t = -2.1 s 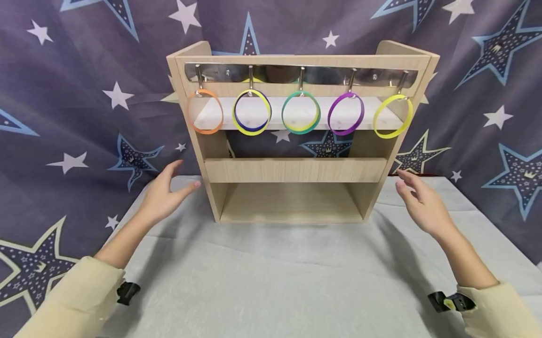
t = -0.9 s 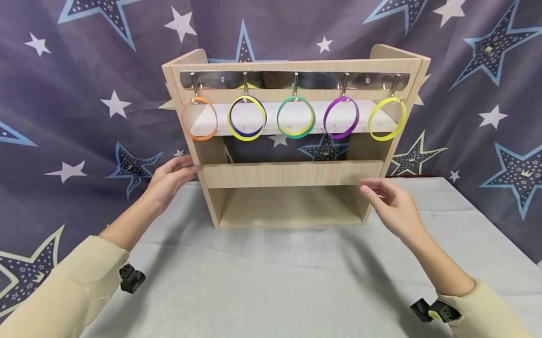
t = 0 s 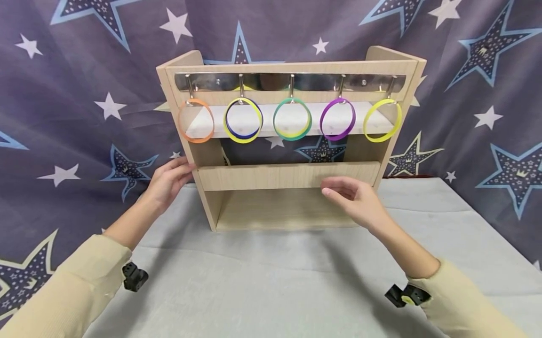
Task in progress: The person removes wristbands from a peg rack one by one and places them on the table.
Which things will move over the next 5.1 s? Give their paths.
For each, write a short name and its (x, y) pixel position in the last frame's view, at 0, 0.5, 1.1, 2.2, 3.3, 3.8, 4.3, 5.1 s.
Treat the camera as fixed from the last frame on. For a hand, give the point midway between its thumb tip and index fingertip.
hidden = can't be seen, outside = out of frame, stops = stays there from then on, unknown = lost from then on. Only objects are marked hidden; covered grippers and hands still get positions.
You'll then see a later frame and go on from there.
orange wristband: (196, 120) (196, 120) (196, 120) (196, 120) (195, 122) (199, 122) (187, 123) (189, 140)
right hand: (316, 187) (292, 178) (258, 174) (212, 156) (201, 141) (206, 137) (198, 134) (202, 147)

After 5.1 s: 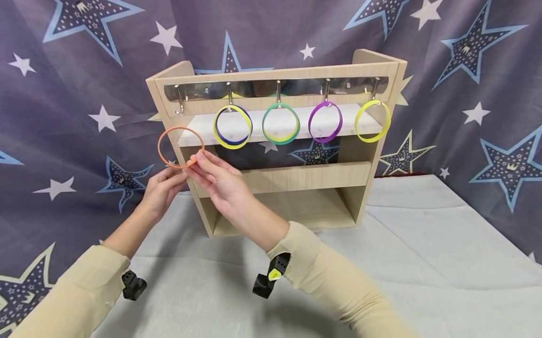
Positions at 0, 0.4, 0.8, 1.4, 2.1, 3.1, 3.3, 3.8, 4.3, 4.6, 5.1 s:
orange wristband: (180, 147) (195, 161) (205, 173) (206, 197) (208, 219) (206, 267) (204, 268) stops
right hand: (193, 154) (206, 166) (214, 178) (215, 200) (216, 218) (212, 258) (211, 260) (209, 261) (210, 261) (208, 260) (205, 261)

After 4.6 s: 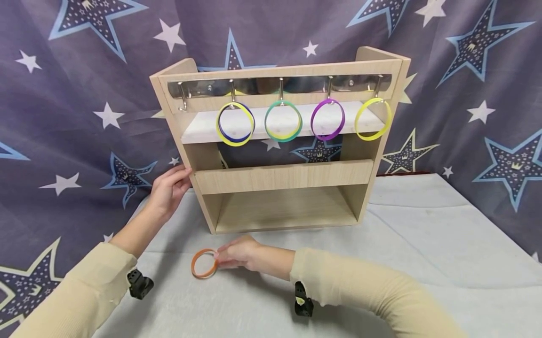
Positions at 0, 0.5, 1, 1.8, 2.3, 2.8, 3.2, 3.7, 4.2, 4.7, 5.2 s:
right hand: (211, 256) (208, 257) (210, 252) (218, 246) (227, 218) (235, 198) (240, 180) (243, 161) (247, 145) (242, 142) (240, 140)

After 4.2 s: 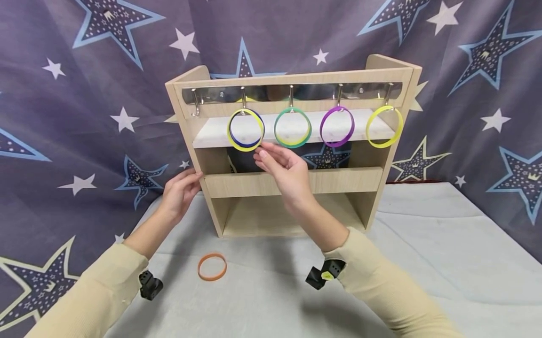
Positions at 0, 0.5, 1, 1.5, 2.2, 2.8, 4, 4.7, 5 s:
yellow wristband: (246, 130) (246, 130) (245, 129) (245, 128) (243, 126) (242, 147) (240, 200) (241, 229) (241, 242)
right hand: (256, 150) (252, 146) (249, 144) (249, 144) (249, 140) (251, 158) (248, 200) (247, 226) (247, 237)

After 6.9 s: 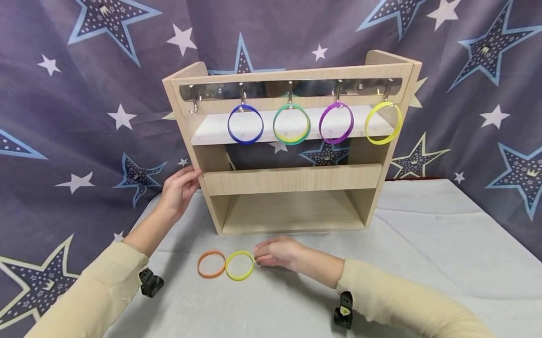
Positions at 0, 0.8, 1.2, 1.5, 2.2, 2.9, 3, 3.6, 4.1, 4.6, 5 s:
blue wristband: (246, 125) (246, 125) (246, 125) (246, 125) (246, 125) (244, 124) (244, 124) (242, 125) (244, 120) (243, 124) (236, 152)
right hand: (250, 252) (259, 220) (261, 206) (260, 195) (259, 164) (252, 145) (251, 145) (243, 143) (244, 136) (246, 139) (246, 155)

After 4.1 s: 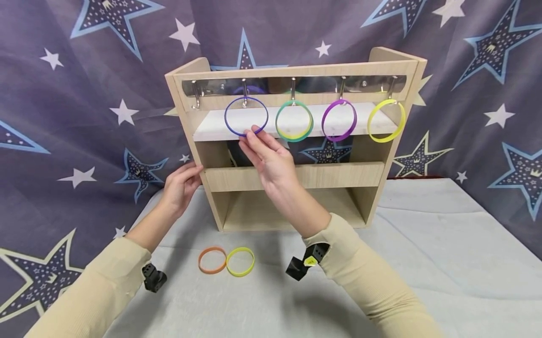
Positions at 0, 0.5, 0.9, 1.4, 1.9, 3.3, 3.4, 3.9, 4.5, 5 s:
blue wristband: (246, 117) (246, 121) (238, 149) (243, 172) (247, 194) (258, 226) (259, 229) (265, 241) (270, 251) (267, 261)
right hand: (246, 133) (249, 136) (248, 152) (250, 172) (255, 190) (265, 223) (266, 226) (270, 236) (274, 246) (271, 253)

